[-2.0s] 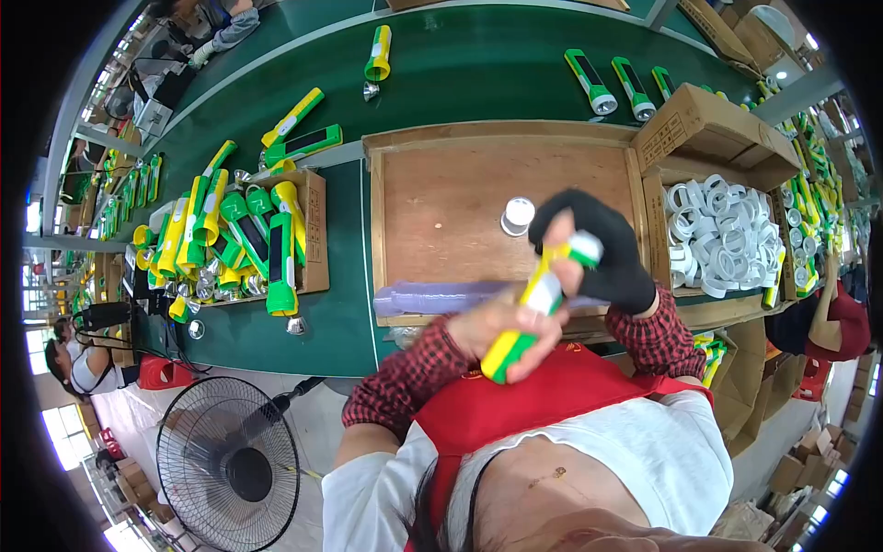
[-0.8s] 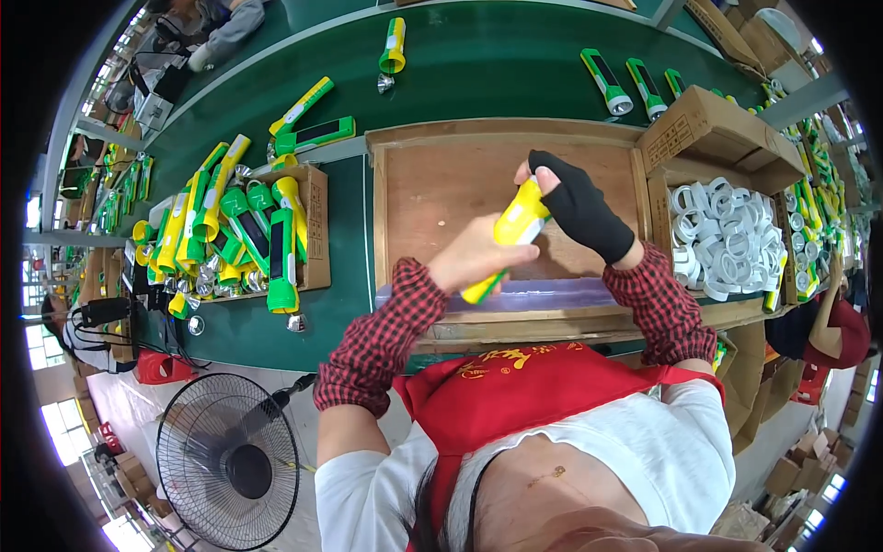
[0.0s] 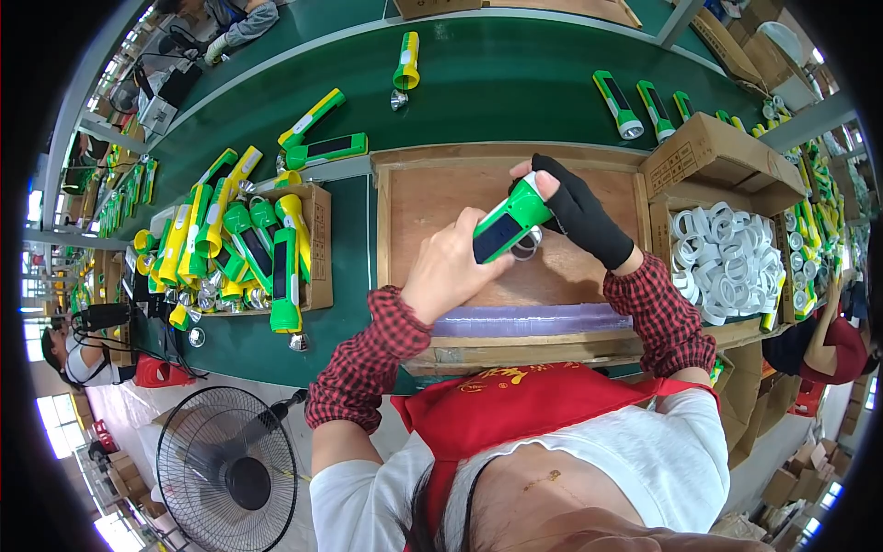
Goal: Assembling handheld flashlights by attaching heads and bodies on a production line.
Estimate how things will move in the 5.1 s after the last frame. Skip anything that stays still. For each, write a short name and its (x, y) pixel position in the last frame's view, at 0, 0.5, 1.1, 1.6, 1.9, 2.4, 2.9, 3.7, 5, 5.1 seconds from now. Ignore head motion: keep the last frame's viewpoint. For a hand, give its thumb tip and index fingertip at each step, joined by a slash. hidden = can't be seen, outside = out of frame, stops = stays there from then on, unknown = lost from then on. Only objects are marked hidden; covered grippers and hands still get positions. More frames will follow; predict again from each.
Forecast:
green and yellow flashlight: (502, 228) (511, 260) (501, 263) (524, 284) (520, 315) (512, 255) (517, 269) (505, 239) (507, 268) (502, 245)
white plastic head ring: (535, 185) (538, 195) (542, 208) (568, 226) (589, 280) (574, 258) (560, 240) (537, 208) (552, 223) (540, 213)
left hand: (508, 260)/(484, 224) (520, 289)/(502, 259) (520, 289)/(513, 275) (535, 318)/(537, 306) (540, 354)/(541, 343) (535, 290)/(520, 279) (517, 298)/(514, 270) (498, 274)/(493, 255) (502, 297)/(501, 273) (491, 273)/(478, 249)
right hand: (542, 173)/(514, 176) (533, 200)/(522, 213) (517, 237)/(504, 194) (544, 269)/(530, 220) (549, 315)/(550, 285) (549, 205)/(529, 206) (528, 261)/(533, 229) (516, 219)/(526, 218) (525, 243)/(535, 219) (518, 221)/(531, 207)

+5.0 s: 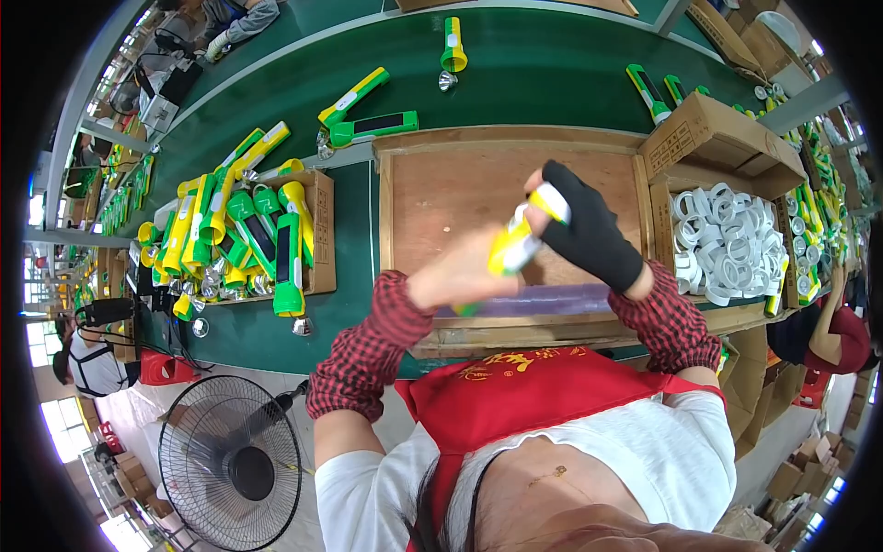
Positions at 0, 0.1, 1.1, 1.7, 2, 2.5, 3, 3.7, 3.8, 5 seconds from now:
green and yellow flashlight: (510, 248) (506, 227) (568, 65) (596, 79) (620, 93) stops
green and yellow flashlight: (453, 44) (453, 44) (453, 44) (498, 100) (500, 246) (507, 324) (508, 332) (527, 340) (528, 340) (534, 303)
white plastic head ring: (553, 201) (542, 194) hidden hidden (619, 114) stops
left hand: (505, 274)/(504, 251) (495, 253)/(481, 229) (528, 66)/(518, 65) (491, 43)/(484, 48) (540, 178)/(520, 158) (519, 268)/(525, 262) (510, 278)/(519, 276) (539, 295)/(542, 288) (538, 297)/(542, 290) (545, 322)/(549, 308)
right hand: (526, 217)/(536, 195) (520, 199)/(532, 186) (604, 109)/(618, 97) (559, 52)/(559, 41) (529, 142)/(520, 144) (538, 259)/(535, 252) (536, 232)/(540, 204) (683, 223)/(694, 228) (684, 225)/(694, 228) (541, 286)/(546, 256)

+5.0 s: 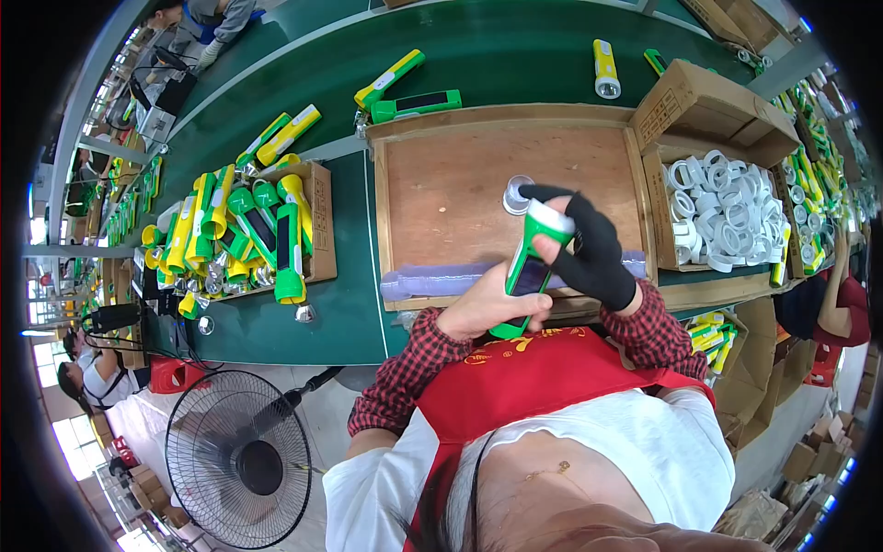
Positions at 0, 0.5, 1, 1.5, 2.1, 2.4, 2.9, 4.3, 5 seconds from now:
green and yellow flashlight: (528, 272) (525, 243) (519, 233) (497, 64) (551, 45) (589, 66) stops
green and yellow flashlight: (417, 105) (417, 105) (417, 105) (417, 105) (446, 84) (419, 80) (503, 272) (525, 315) (521, 323)
white plastic head ring: (550, 217) (555, 205) (550, 181) (571, 142) (590, 103) (598, 87) stops
left hand: (542, 292)/(546, 280) (533, 270)/(523, 247) (527, 264)/(520, 245) (437, 107)/(406, 98) (421, 69)/(416, 77) (423, 46)/(386, 38) (501, 208)/(515, 199) (539, 273)/(544, 270) (509, 274)/(546, 273)
right hand: (534, 254)/(537, 223) (533, 226)/(533, 190) (548, 180)/(531, 176) (533, 53)/(539, 47) (526, 69)/(534, 60) (491, 62)/(488, 61) (517, 219)/(502, 201) (683, 208)/(690, 204) (523, 312)/(524, 285)

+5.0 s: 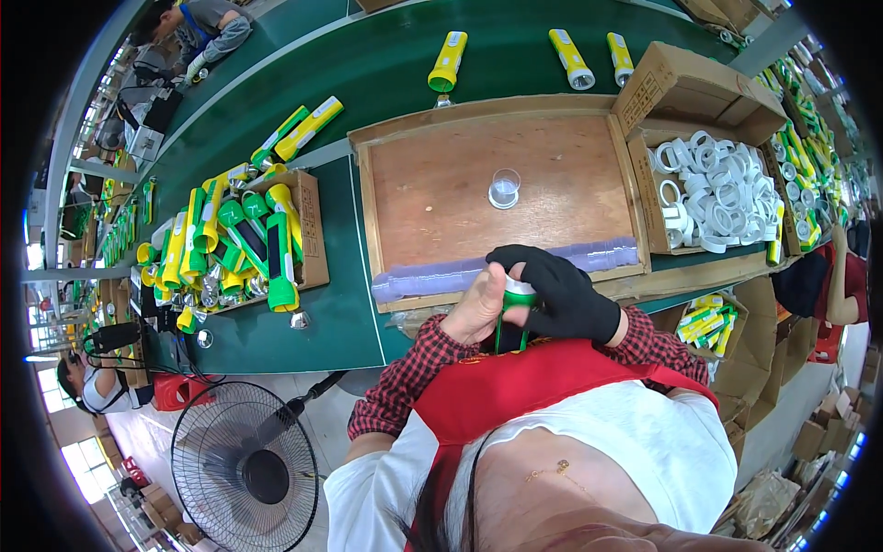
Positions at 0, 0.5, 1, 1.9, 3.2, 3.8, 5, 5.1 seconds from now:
green and yellow flashlight: (513, 315) (532, 255) (523, 213) (536, 26) (574, 48) stops
green and yellow flashlight: (447, 62) (447, 62) (447, 62) (464, 49) (498, 290) (510, 297) (504, 316) (503, 317)
white plastic head ring: (519, 283) (562, 203) (556, 178) (554, 37) (586, 67) stops
left hand: (498, 266)/(537, 263) (545, 286)/(547, 269) (520, 249)/(513, 223) (479, 68)/(468, 75) (506, 244)/(510, 243) (499, 246)/(513, 243) (500, 286)/(523, 269) (496, 289)/(526, 272)
right hand: (514, 304)/(514, 276) (549, 223)/(555, 192) (548, 200)/(553, 166) (546, 45)/(556, 31) (518, 201)/(521, 183) (526, 269)/(514, 246) (514, 282)/(499, 266) (514, 286)/(500, 271)

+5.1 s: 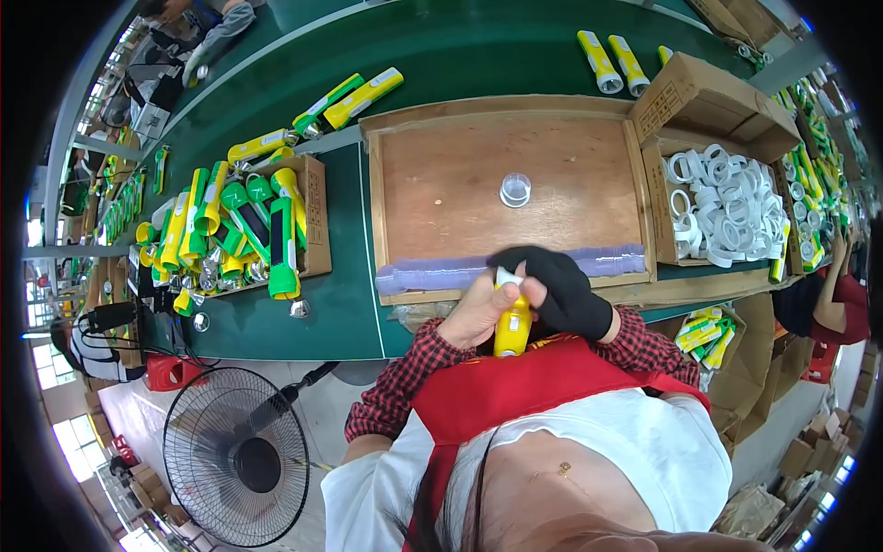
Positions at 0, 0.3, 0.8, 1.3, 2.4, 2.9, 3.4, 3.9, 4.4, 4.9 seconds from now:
green and yellow flashlight: (512, 317) (517, 318) (526, 281) (523, 262) (514, 235) (499, 204) (543, 34) (592, 54) stops
green and yellow flashlight: (363, 97) (363, 97) (363, 97) (363, 97) (363, 97) (363, 97) (394, 83) (420, 45) (484, 245) (497, 300)
white plastic head ring: (509, 276) (526, 287) (551, 216) (560, 203) (549, 176) (569, 141) (589, 106) (607, 72) stops
left hand: (505, 289)/(534, 272) (488, 250)/(539, 262) (530, 301)/(551, 296) (553, 281)/(549, 260) (543, 252)/(532, 230) (528, 219)/(511, 208) (365, 95)/(372, 100) (415, 29)/(382, 24) (488, 190)/(498, 190) (506, 250)/(509, 247)
right hand: (523, 286)/(509, 271) (514, 311)/(519, 277) (544, 250)/(547, 207) (533, 238)/(524, 192) (522, 192)/(527, 170) (521, 136)/(507, 155) (545, 56)/(562, 40) (516, 42)/(520, 48) (526, 209)/(512, 188) (516, 195)/(518, 178)

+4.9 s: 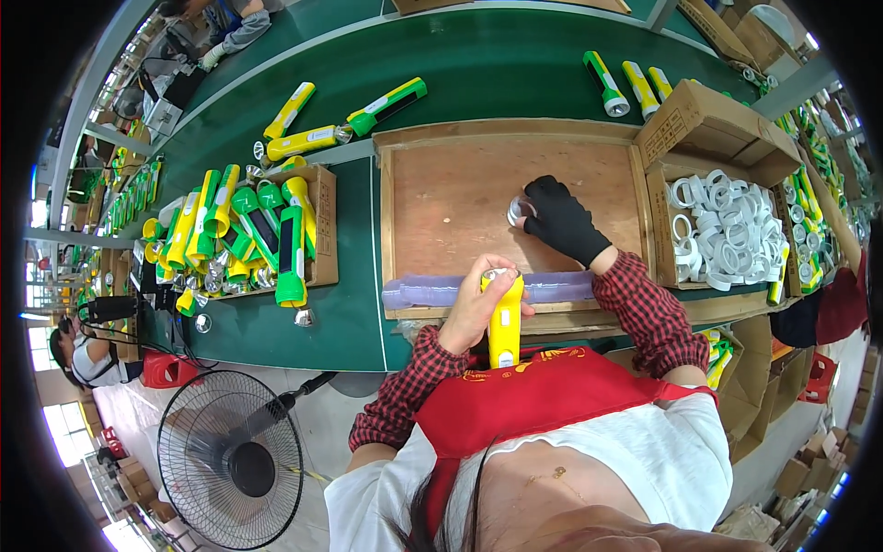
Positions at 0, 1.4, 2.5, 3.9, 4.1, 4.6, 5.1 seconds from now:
green and yellow flashlight: (504, 320) (515, 329) (546, 284) (540, 56) (574, 76) stops
green and yellow flashlight: (388, 105) (388, 105) (388, 105) (425, 92) (435, 88) (487, 147) (511, 298)
white plastic head ring: hidden (592, 223) (574, 222) (559, 62) (564, 72) (577, 102) (577, 102)
left hand: (511, 272)/(513, 268) (527, 297)/(535, 287) (551, 331)/(561, 305) (392, 100)/(398, 112) (406, 89)/(413, 100) (481, 128)/(484, 113) (516, 260)/(525, 256)
right hand: (522, 218)/(524, 201) (597, 247)/(594, 205) (557, 246)/(565, 205) (555, 65)/(560, 54) (571, 110)/(575, 98) (517, 91)/(497, 109) (535, 255)/(533, 246)

